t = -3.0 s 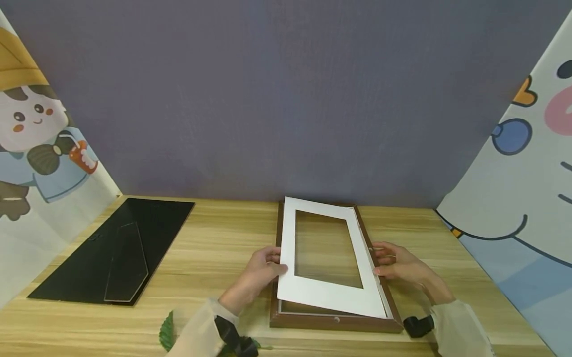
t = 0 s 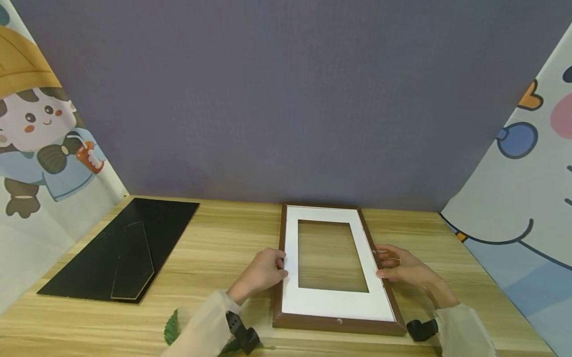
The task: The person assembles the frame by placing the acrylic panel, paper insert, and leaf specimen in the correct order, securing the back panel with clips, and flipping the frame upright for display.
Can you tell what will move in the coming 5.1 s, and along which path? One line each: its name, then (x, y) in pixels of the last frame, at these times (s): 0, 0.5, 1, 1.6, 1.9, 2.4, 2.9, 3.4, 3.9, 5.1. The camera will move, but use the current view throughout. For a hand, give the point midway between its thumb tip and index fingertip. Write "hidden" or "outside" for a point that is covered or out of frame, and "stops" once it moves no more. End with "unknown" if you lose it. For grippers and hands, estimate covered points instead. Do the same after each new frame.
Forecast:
green leaf: hidden (227, 319) (227, 319) (227, 319) (227, 319) (227, 319) (224, 322) (227, 319) (227, 316) (240, 282)
left hand: (284, 275) (282, 266) (265, 265) (249, 280) (243, 290) (238, 302) (236, 313) (234, 312) (234, 304) (236, 271)

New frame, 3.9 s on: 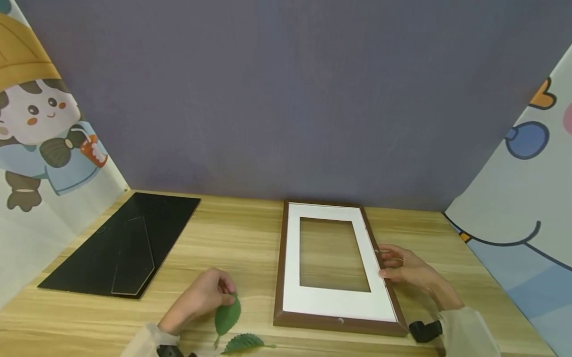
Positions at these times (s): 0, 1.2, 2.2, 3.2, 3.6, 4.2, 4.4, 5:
green leaf: (227, 314) (240, 281) (257, 267) (276, 264) (290, 253) (306, 251) (310, 248) (322, 241)
left hand: (234, 301) (236, 268) (253, 254) (269, 252) (279, 248) (294, 249) (298, 247) (311, 240)

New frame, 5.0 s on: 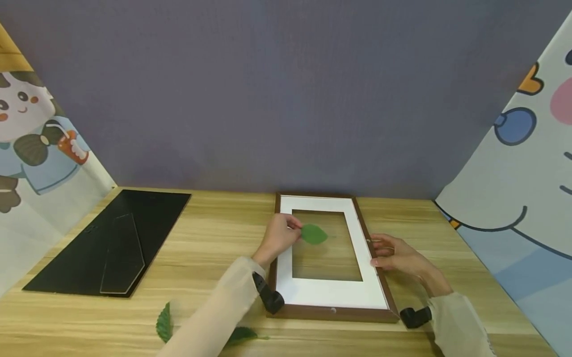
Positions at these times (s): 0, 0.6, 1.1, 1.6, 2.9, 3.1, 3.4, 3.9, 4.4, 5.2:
left hand: (304, 233) (311, 230) (314, 229) (315, 229) (307, 226) (303, 225) (298, 224) (280, 225) (260, 232) (230, 251)

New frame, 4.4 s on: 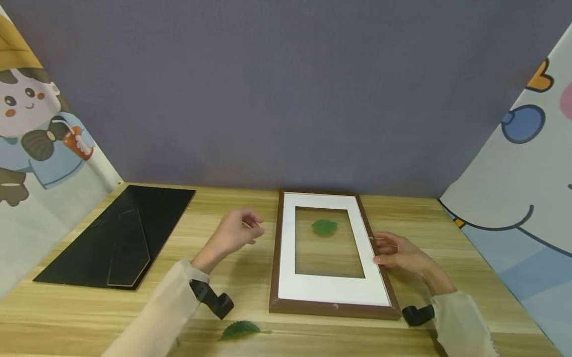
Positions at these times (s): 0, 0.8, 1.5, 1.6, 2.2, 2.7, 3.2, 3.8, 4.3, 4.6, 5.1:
green leaf: (240, 329) (240, 329) (240, 329) (240, 329) (240, 329) (240, 329) (240, 329) (242, 334) (238, 320) (238, 309) (245, 293)
left hand: (263, 229) (234, 248) (220, 273) (220, 276) (219, 306) (226, 331) (228, 343) (227, 341) (226, 326) (227, 317) (235, 303)

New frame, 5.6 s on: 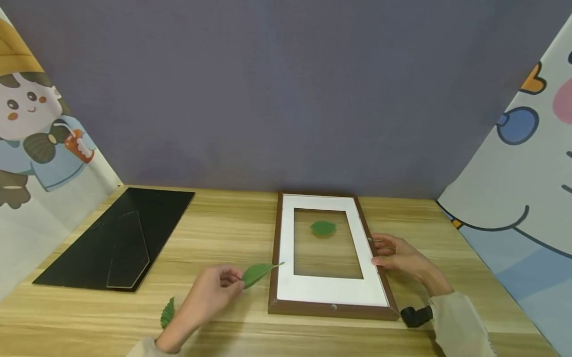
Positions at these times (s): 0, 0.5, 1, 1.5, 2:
green leaf: (256, 274) (263, 262) (269, 254) (280, 246) (294, 242)
left hand: (245, 287) (253, 276) (260, 267) (271, 257) (286, 250)

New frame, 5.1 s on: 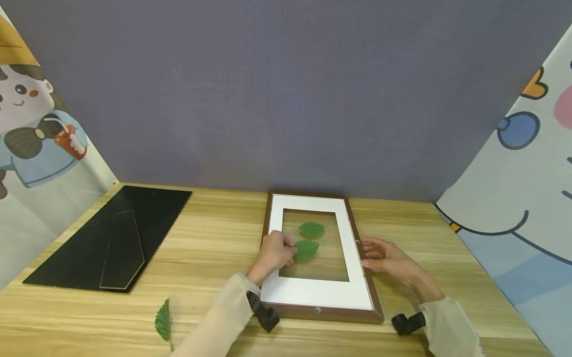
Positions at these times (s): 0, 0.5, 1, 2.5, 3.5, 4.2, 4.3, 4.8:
left hand: (298, 250) (298, 250) (297, 250) (257, 252) (221, 256) (190, 266) (185, 271) (167, 290)

